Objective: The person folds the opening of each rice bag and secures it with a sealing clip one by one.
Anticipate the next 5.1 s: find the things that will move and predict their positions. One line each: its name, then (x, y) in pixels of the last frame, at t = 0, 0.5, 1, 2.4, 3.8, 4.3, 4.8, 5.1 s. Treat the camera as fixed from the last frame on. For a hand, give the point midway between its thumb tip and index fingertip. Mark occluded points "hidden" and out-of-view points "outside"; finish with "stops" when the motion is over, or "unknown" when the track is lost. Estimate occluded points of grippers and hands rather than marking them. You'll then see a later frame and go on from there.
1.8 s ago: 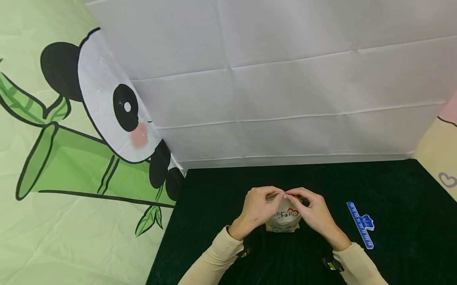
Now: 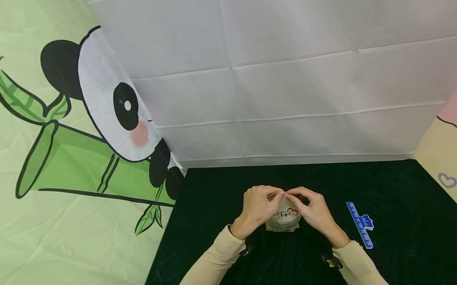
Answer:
right hand: (281, 195) (281, 195) (281, 196) (282, 196) (285, 197) (286, 198) (288, 201) (289, 203)

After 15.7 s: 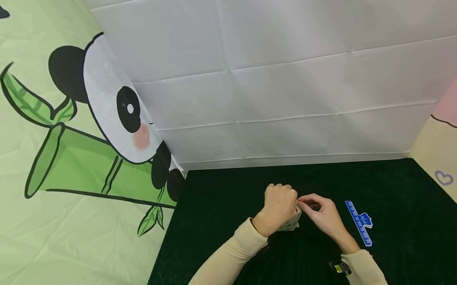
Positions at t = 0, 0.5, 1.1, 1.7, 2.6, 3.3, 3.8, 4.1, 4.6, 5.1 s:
small printed rice bag: (291, 222) (291, 221) (292, 225) (306, 220) (309, 216) (295, 213) (291, 222) (291, 221) (292, 219) (294, 216)
left hand: (288, 200) (287, 201) (288, 205) (300, 201) (302, 196) (289, 195) (286, 202) (286, 202) (287, 200) (289, 197)
right hand: (292, 200) (294, 198) (299, 201) (314, 195) (319, 190) (309, 189) (310, 199) (311, 198) (315, 198) (320, 194)

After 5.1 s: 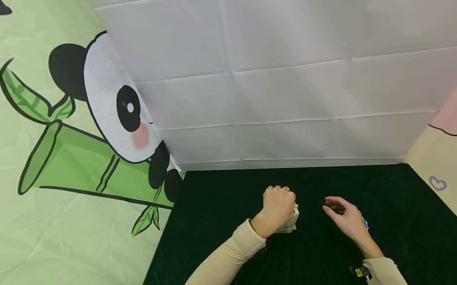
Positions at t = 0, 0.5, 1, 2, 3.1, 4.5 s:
blue and white sealing clip: (366, 224) (366, 224) (366, 224) (366, 224) (351, 236) (346, 235)
right hand: (317, 202) (321, 205) (327, 211) (343, 212) (354, 230) (347, 227)

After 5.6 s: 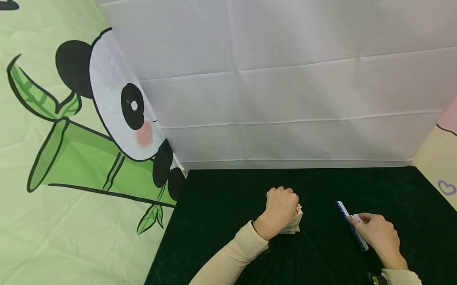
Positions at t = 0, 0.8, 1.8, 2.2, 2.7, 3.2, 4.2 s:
blue and white sealing clip: (352, 225) (342, 219) (339, 221) (338, 222) (331, 222) (327, 222) (319, 220)
right hand: (347, 215) (337, 212) (335, 215) (334, 217) (328, 218) (324, 218) (317, 215)

